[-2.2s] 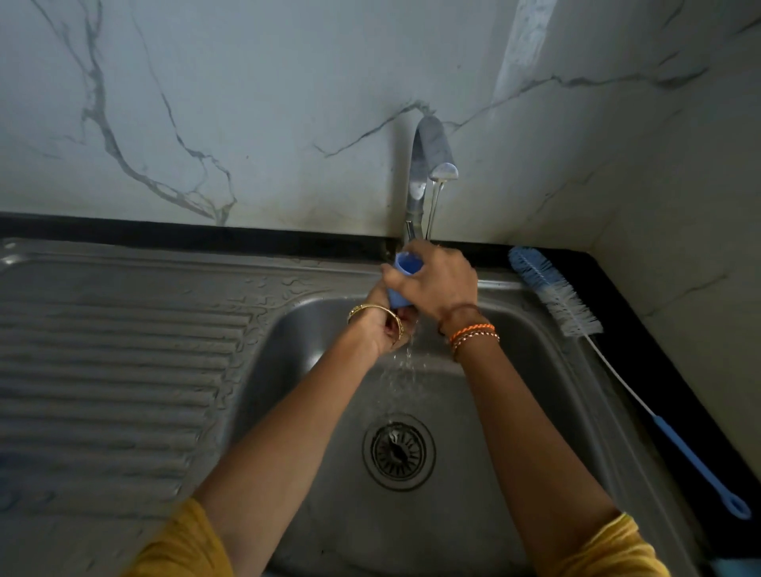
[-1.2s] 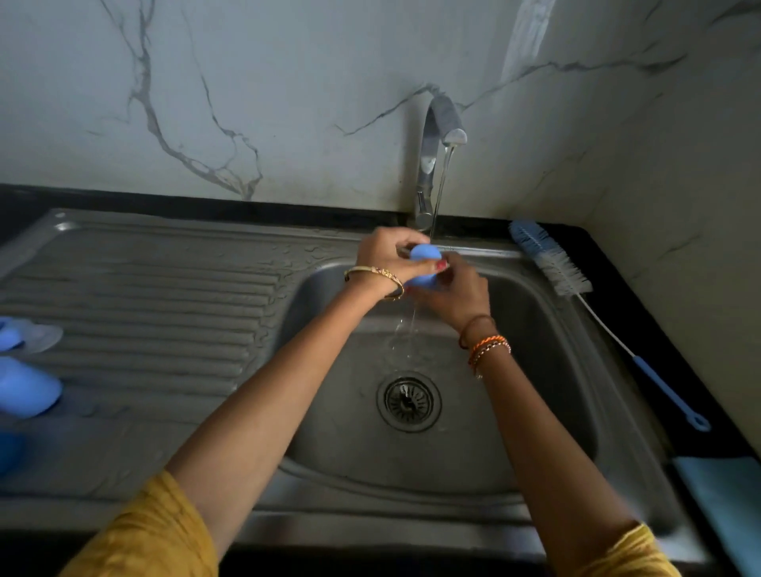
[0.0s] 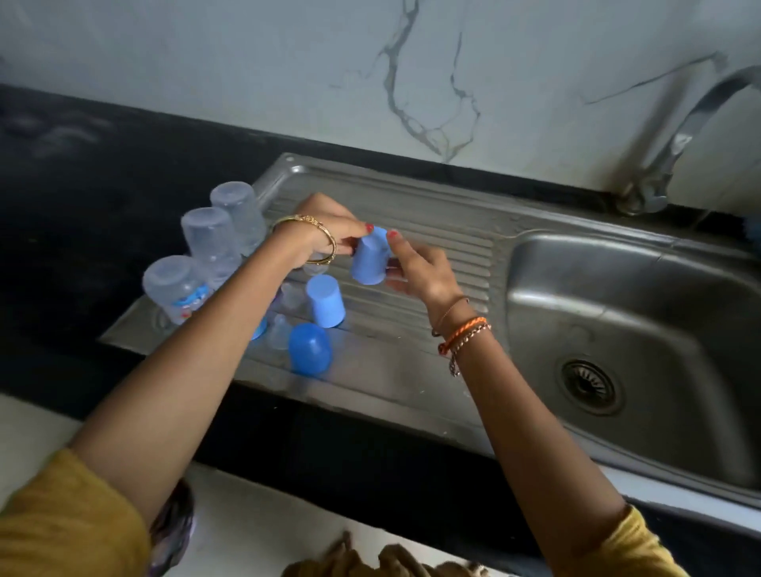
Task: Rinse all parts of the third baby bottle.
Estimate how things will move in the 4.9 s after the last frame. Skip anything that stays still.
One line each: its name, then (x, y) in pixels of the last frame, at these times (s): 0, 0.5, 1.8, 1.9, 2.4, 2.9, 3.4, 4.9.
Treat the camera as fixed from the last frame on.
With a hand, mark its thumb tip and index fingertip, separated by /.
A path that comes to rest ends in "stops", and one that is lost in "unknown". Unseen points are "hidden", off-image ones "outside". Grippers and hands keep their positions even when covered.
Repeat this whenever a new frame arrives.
light blue cylindrical bottle cap: (371, 256) (345, 268) hidden hidden hidden hidden hidden hidden
blue and white bottle brush: outside outside outside outside outside (721, 295) outside (724, 265)
left hand: (370, 230)/(368, 230) (336, 248)/(334, 245) (665, 346)/(655, 321) (685, 347)/(673, 325) (705, 325)/(684, 308) (619, 237)/(596, 249) (678, 230)/(653, 237) (613, 211)/(602, 210)
right hand: (383, 236)/(374, 255) (348, 265)/(354, 265) outside outside outside outside/(754, 302) outside outside/(760, 276)

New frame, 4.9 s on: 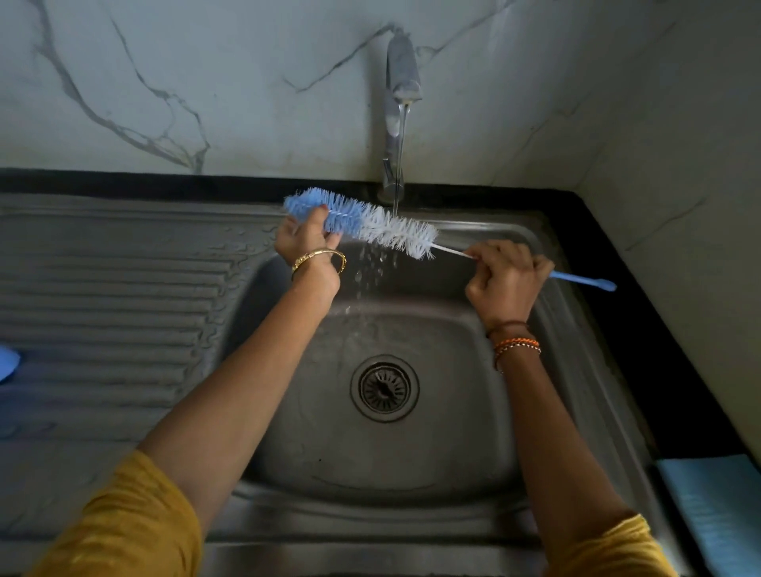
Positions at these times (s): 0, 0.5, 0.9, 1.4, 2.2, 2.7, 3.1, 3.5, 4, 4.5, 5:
blue and white bottle brush: (442, 249) (413, 214) (490, 237) (467, 258) (353, 206) (413, 260) (388, 227) (402, 221) (399, 207) (384, 199) (382, 199)
left hand: (327, 211)/(314, 211) (293, 194)/(282, 198) (376, 196)/(368, 196) (352, 220)/(349, 221) (224, 209)/(223, 204) (309, 253)/(297, 247) (280, 217)/(263, 217) (296, 216)/(276, 206) (303, 196)/(277, 194) (291, 189)/(253, 180) (328, 206)/(295, 195)
right hand: (484, 274)/(468, 257) (462, 226)/(444, 217) (535, 258)/(518, 245) (511, 277)/(493, 261) (393, 196)/(395, 201) (449, 254)/(457, 263) (422, 219)/(426, 226) (436, 216)/(440, 220) (440, 202)/(440, 202) (420, 198)/(427, 196) (411, 211)/(416, 191)

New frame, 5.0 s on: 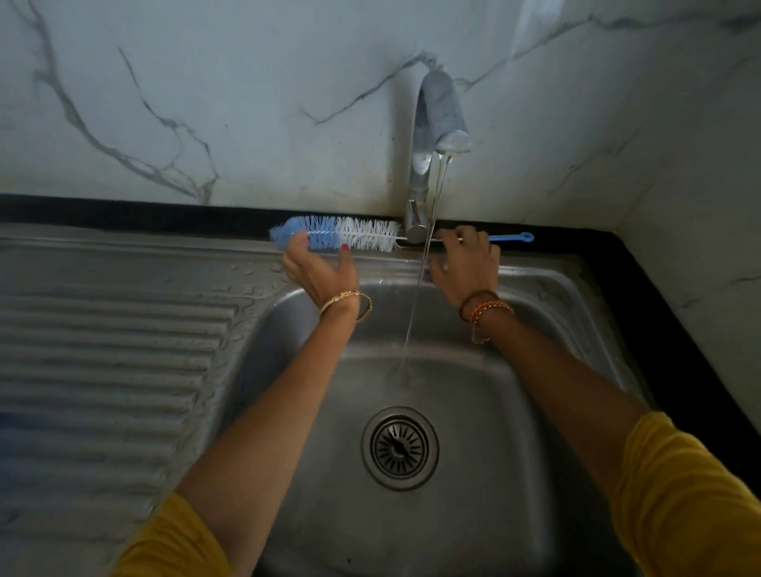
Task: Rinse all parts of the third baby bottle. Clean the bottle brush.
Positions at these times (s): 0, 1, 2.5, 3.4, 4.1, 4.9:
chrome faucet lever: hidden (430, 227) hidden (413, 213) stops
left hand: (345, 249)/(309, 236) (394, 325)/(395, 316) (362, 431)/(353, 403) outside outside outside
right hand: (435, 254)/(441, 230) (409, 214)/(432, 238) (394, 469)/(393, 438) outside outside outside

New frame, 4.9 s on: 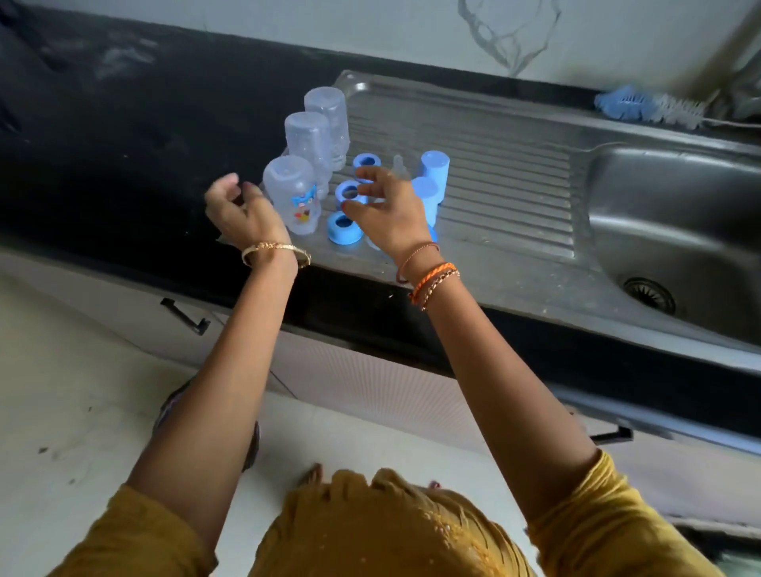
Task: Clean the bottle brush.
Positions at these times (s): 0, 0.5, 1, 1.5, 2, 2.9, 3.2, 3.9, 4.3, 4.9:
clear baby bottle with cartoon print: (294, 194) (307, 189) (640, 219) (550, 230) (531, 241) stops
teal-blue bottle screw ring: (345, 228) (345, 228) (345, 228) (345, 228) (345, 228) (337, 223) (349, 93) (387, 183) (335, 196) (449, 143)
clear silicone nipple: (379, 235) (379, 235) (379, 235) (379, 235) (379, 235) (379, 235) (379, 235) (378, 235) (378, 235) (669, 128)
left hand: (249, 190)/(239, 176) (244, 143)/(282, 163) (530, 186)/(530, 195) (566, 249)/(540, 206) (535, 263)/(514, 210) (299, 194)/(304, 177) (320, 174)/(325, 155) (376, 153)/(395, 172) (327, 169)/(336, 181) (439, 112)/(445, 124)
right hand: (343, 200)/(357, 172) (288, 195)/(327, 151) (605, 218)/(660, 217) (523, 272)/(557, 243) (602, 267)/(594, 223) (336, 218)/(346, 215) (340, 107)/(361, 91) (370, 197)/(412, 124) (374, 214)/(386, 201) (681, 145)/(656, 150)

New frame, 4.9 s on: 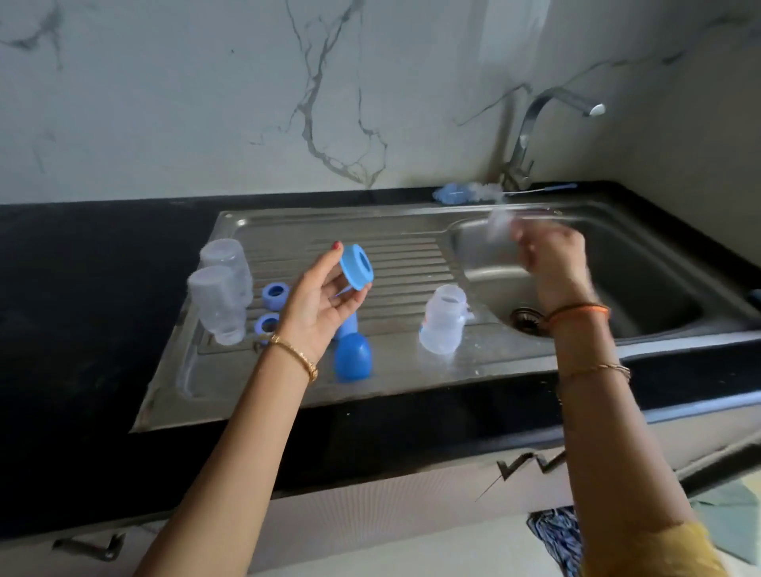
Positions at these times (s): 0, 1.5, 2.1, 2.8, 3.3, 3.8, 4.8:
teal-blue bottle screw ring: (357, 267) (477, 196) (537, 253) (523, 272) (508, 263) (512, 263) (516, 270)
clear silicone nipple: (501, 222) (474, 200) (535, 255) (520, 275) (505, 265) (508, 266) (514, 274)
left hand: (341, 246)/(349, 254) (465, 177)/(475, 183) (531, 245)/(530, 244) (512, 272)/(508, 267) (498, 264)/(496, 256) (509, 260)/(504, 249) (507, 263)/(517, 256)
right hand: (512, 231)/(500, 238) (481, 188)/(486, 183) (550, 252)/(540, 243) (525, 272)/(522, 264) (511, 268)/(510, 263) (511, 265)/(508, 262) (512, 276)/(510, 270)

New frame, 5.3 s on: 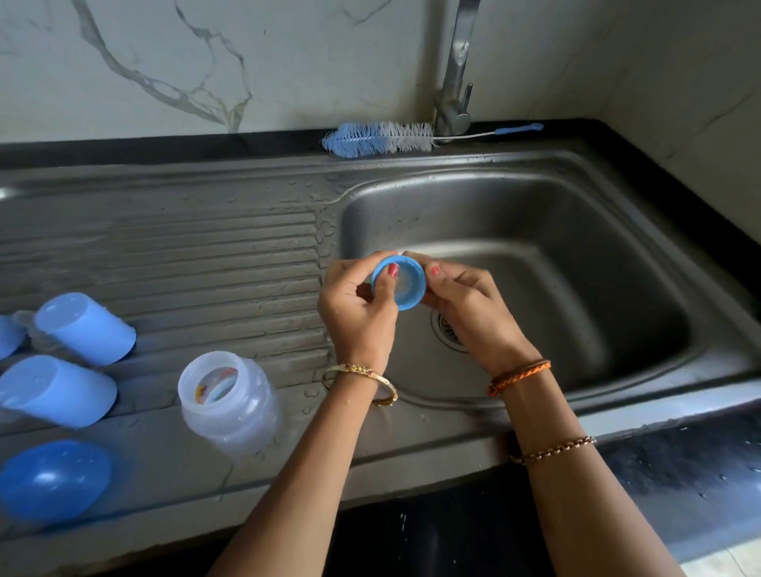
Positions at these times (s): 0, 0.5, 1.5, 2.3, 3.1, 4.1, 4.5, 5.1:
teal-blue bottle screw ring: (398, 282) (406, 285) (405, 281) (402, 286) (402, 283) (467, 333) (294, 327) (202, 381)
clear silicone nipple: (401, 283) (406, 286) (405, 279) (402, 285) (405, 284) (371, 289) (342, 293) (211, 350)
left hand: (387, 267)/(389, 243) (398, 279)/(398, 267) (389, 290)/(390, 257) (387, 281)/(394, 266) (389, 286)/(396, 263) (407, 333)/(413, 298) (237, 389)/(142, 350) (281, 413)/(233, 381)
right hand: (418, 271)/(398, 263) (410, 269)/(399, 267) (405, 287)/(398, 271) (406, 283)/(401, 289) (418, 262)/(394, 282) (484, 310)/(482, 312) (304, 307)/(344, 243) (183, 365)/(187, 313)

